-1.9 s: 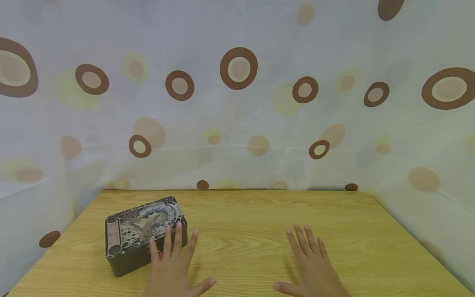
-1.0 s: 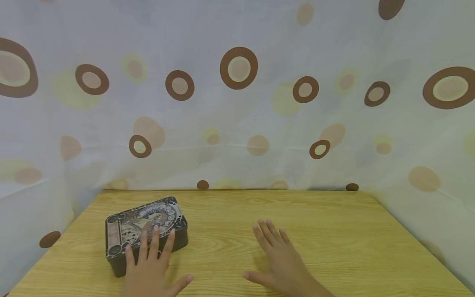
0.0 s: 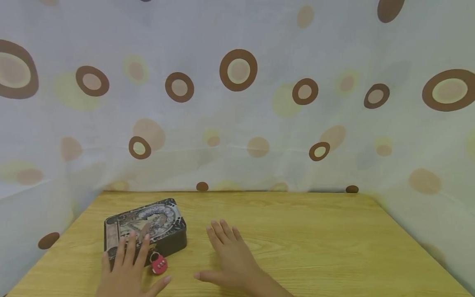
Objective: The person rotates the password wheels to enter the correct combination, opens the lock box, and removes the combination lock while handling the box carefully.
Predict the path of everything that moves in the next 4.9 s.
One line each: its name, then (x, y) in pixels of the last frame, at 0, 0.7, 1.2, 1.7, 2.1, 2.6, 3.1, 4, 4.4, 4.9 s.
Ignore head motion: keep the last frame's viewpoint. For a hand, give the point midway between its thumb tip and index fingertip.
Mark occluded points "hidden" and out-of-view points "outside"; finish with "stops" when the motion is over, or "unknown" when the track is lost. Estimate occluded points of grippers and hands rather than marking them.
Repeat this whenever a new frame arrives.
black illustrated tin box: (144, 232) (144, 232) (144, 232) (144, 230) (144, 230) (146, 231) (152, 231) (162, 230) (166, 230) (171, 229)
pink combination padlock: (159, 265) (159, 265) (159, 265) (158, 264) (159, 264) (158, 265) (162, 266) (166, 266) (168, 265) (171, 265)
left hand: (168, 251) (160, 252) (161, 252) (161, 253) (161, 252) (159, 254) (166, 253) (173, 253) (176, 252) (178, 252)
right hand: (209, 244) (182, 244) (174, 244) (170, 245) (171, 243) (172, 244) (180, 243) (189, 243) (193, 244) (198, 244)

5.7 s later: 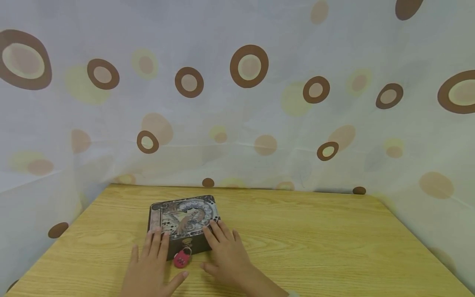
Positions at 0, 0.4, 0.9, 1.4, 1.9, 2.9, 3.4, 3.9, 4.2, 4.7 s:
black illustrated tin box: (184, 225) (188, 225) (194, 225) (198, 225) (203, 225) (208, 225) (213, 225) (217, 225) (220, 225) (226, 225)
pink combination padlock: (182, 259) (185, 258) (191, 258) (195, 258) (199, 257) (204, 258) (209, 257) (213, 258) (216, 257) (221, 258)
right hand: (209, 241) (213, 241) (219, 241) (223, 241) (227, 241) unknown

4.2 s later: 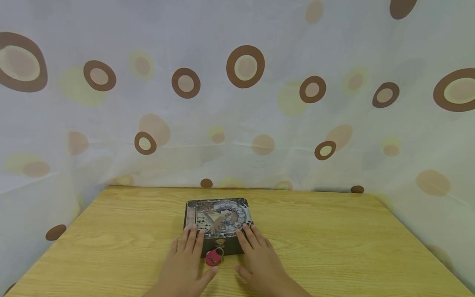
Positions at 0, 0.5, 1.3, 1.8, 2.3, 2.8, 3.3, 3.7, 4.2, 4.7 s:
black illustrated tin box: (218, 225) (224, 225) (231, 225) (236, 226) (241, 225) (246, 226) (251, 226) stops
pink combination padlock: (214, 257) (219, 258) (225, 258) (230, 257) (235, 257) (240, 257) (245, 257) stops
right hand: (241, 243) (246, 243) (253, 244) (258, 245) (262, 244) (266, 245) (271, 246) (274, 246) (273, 245) (269, 254)

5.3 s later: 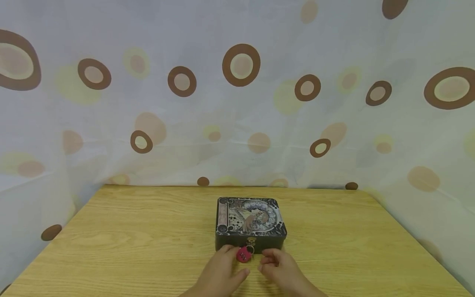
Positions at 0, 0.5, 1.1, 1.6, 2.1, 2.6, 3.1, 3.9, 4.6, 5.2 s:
pink combination padlock: (244, 255) (245, 254) (246, 256) (249, 260) stops
right hand: (266, 256) (258, 253) (257, 253) (258, 253) (260, 253) (261, 252) (259, 253) (256, 257) stops

